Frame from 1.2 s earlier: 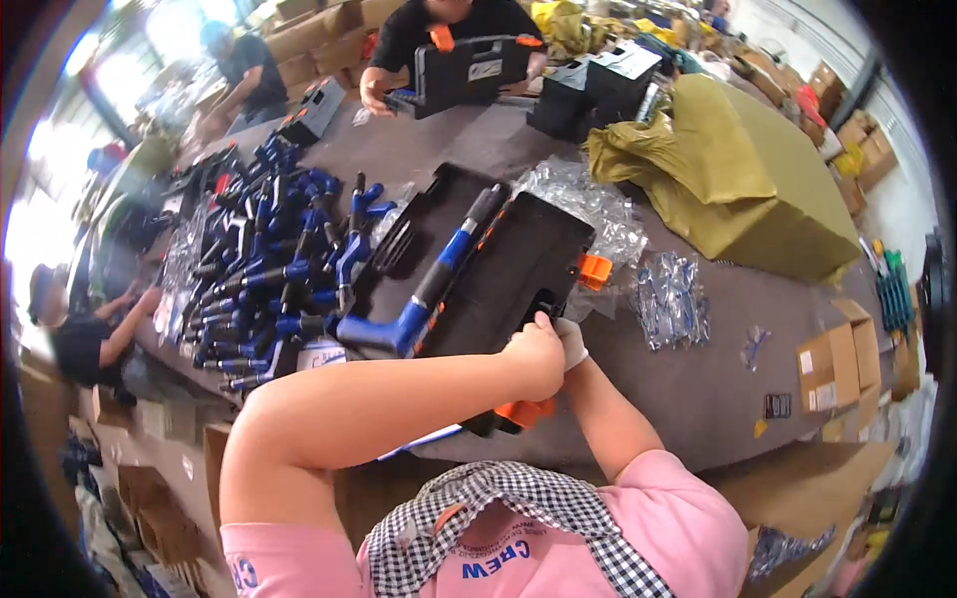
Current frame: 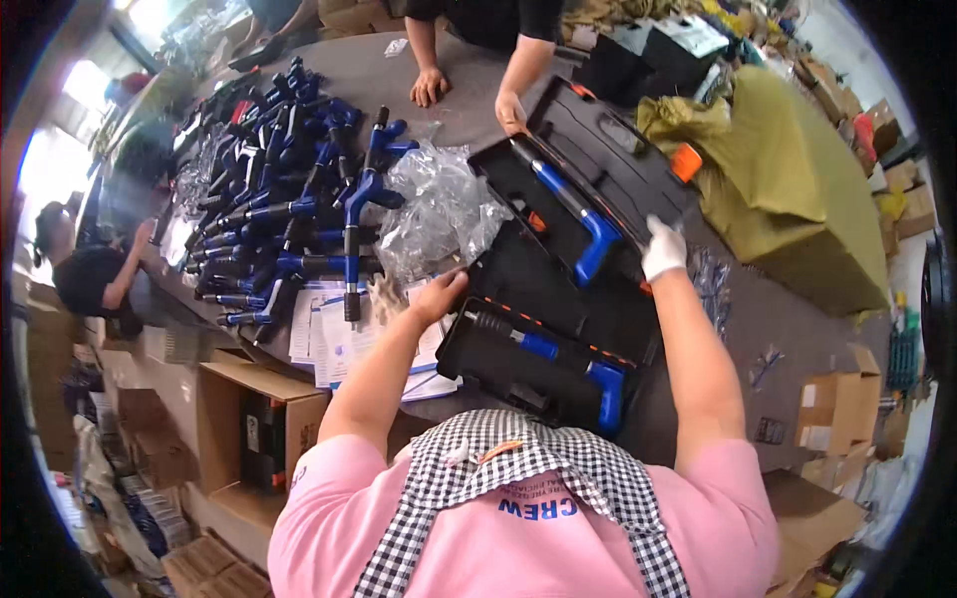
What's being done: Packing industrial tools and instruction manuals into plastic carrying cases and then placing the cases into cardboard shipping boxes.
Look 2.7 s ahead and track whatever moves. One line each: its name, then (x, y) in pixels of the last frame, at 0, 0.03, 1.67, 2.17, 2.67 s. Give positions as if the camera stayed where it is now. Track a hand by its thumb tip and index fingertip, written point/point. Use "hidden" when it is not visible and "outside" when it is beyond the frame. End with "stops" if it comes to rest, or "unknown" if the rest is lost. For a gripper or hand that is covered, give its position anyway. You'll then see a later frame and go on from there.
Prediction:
black carrying case with blue tool: (586, 179) (579, 183) (551, 64) hidden hidden
black carrying case with blue tool: (550, 332) (544, 331) (540, 320) (527, 327) (527, 327)
clear bag of dark parts: hidden hidden hidden (440, 333) (471, 361)
small clear bag of blue accessories: (764, 366) (764, 366) (764, 366) (767, 349) (732, 332)
left hand: (462, 291)/(455, 271) (463, 291)/(455, 268) (395, 387)/(396, 379) (418, 345)/(416, 333) (458, 365)/(444, 345)
right hand: (641, 210)/(643, 212) (650, 212)/(648, 209) (637, 313)/(646, 293) (771, 344)/(774, 349) (724, 341)/(725, 334)

